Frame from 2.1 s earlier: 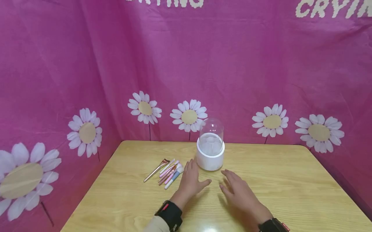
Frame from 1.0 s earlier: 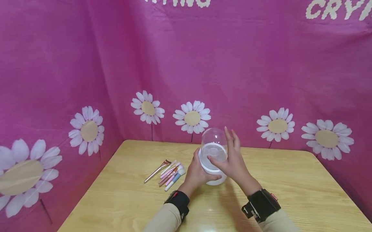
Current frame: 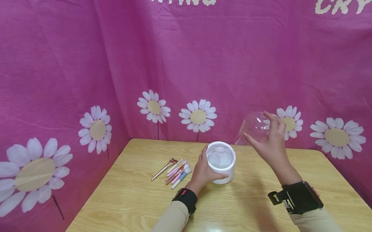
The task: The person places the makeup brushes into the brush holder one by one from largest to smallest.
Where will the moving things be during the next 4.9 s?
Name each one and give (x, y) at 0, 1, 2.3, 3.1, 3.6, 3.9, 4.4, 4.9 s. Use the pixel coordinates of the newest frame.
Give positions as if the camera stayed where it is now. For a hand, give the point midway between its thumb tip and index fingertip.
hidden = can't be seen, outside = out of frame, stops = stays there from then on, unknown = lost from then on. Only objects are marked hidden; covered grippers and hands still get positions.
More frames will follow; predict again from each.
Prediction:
clear dome lid: (253, 130) (257, 162) (264, 160) stops
large gold makeup brush: (164, 169) (164, 169) (166, 164) (234, 149) (237, 152) (236, 149) (235, 140) (228, 141)
left hand: (218, 158) (217, 156) (167, 168) (230, 158) (223, 155) (215, 154) (213, 156) (213, 158)
right hand: (253, 125) (257, 153) (262, 155) (232, 148) (236, 146) (234, 144) (236, 135) (228, 138)

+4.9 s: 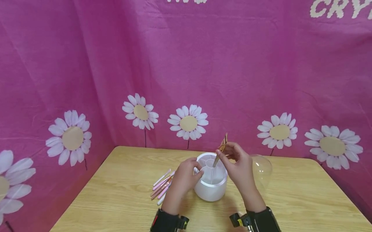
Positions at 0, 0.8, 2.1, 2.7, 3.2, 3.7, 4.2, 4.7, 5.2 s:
large gold makeup brush: (220, 151) (217, 155) (212, 161) (211, 164) (211, 163) stops
blue and white makeup brush: (162, 199) (162, 199) (162, 199) (162, 199) (162, 199) (162, 199) (162, 199) (162, 199) (170, 194)
left hand: (204, 169) (206, 178) (209, 170) (209, 170) (209, 169) (210, 167) (175, 166) (170, 182) (171, 186)
right hand: (219, 147) (219, 150) (216, 157) (217, 158) (221, 157) (220, 164) (222, 162) stops

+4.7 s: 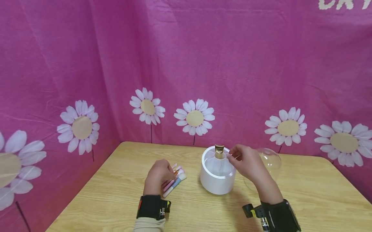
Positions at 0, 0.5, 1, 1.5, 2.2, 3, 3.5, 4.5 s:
blue and white makeup brush: (175, 184) (177, 183) (178, 182) (181, 161) (203, 146) (222, 158) (232, 149) (231, 164)
left hand: (176, 175) (177, 180) (176, 179) (183, 163) (206, 147) (223, 156) (219, 158) (216, 160)
right hand: (229, 155) (229, 155) (229, 155) (230, 155) (227, 151) (224, 150) (236, 140) (231, 156)

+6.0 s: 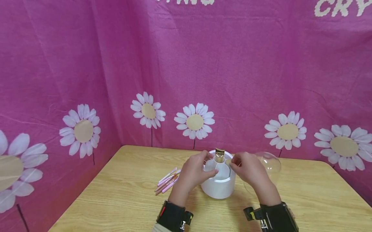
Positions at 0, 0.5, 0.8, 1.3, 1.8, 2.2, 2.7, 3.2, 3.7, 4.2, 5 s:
blue and white makeup brush: (230, 168) (227, 166) (226, 165) (222, 157) (222, 157) (222, 157) (222, 157) (222, 157) (222, 157) (222, 157) hidden
pink makeup brush with fluffy tip: (170, 186) (170, 186) (170, 186) (170, 186) (170, 186) (170, 186) (170, 186) (174, 181) (176, 175) (193, 143) (223, 148)
left hand: (216, 163) (216, 162) (216, 162) (216, 162) (218, 163) (216, 162) (181, 162) (172, 182) (174, 178) (195, 147) (222, 155)
right hand: (232, 164) (232, 163) (232, 161) (235, 159) (235, 159) (234, 159) (235, 160) (235, 160) (234, 160) (233, 158) (225, 145)

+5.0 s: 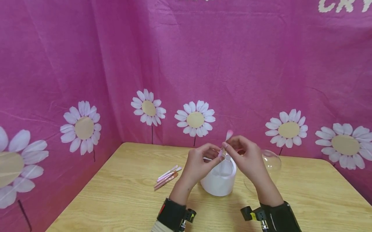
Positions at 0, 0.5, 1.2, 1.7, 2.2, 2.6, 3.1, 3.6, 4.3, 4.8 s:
pink makeup brush with fluffy tip: (224, 147) (233, 147) (233, 158) (231, 163) stops
left hand: (222, 153) (221, 157) (216, 157) (215, 158) (214, 158) (215, 158) (215, 158) (190, 147) (167, 173) (168, 176)
right hand: (226, 144) (236, 141) (235, 148) (231, 155) stops

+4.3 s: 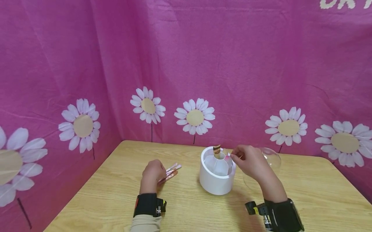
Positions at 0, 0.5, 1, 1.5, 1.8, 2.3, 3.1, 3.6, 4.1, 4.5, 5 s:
slim pale pink makeup brush: (171, 171) (170, 172) (171, 166) (184, 143) (196, 142) (218, 147) (228, 150) (234, 158) (231, 161) (231, 163) (230, 164)
left hand: (167, 172) (168, 174) (172, 170) (188, 147) (200, 145) (218, 152) (223, 152) (217, 157) stops
right hand: (231, 156) (231, 156) (231, 156) (231, 154) (230, 154) (224, 145) (231, 141) (234, 146) (230, 153) (231, 157) (229, 156)

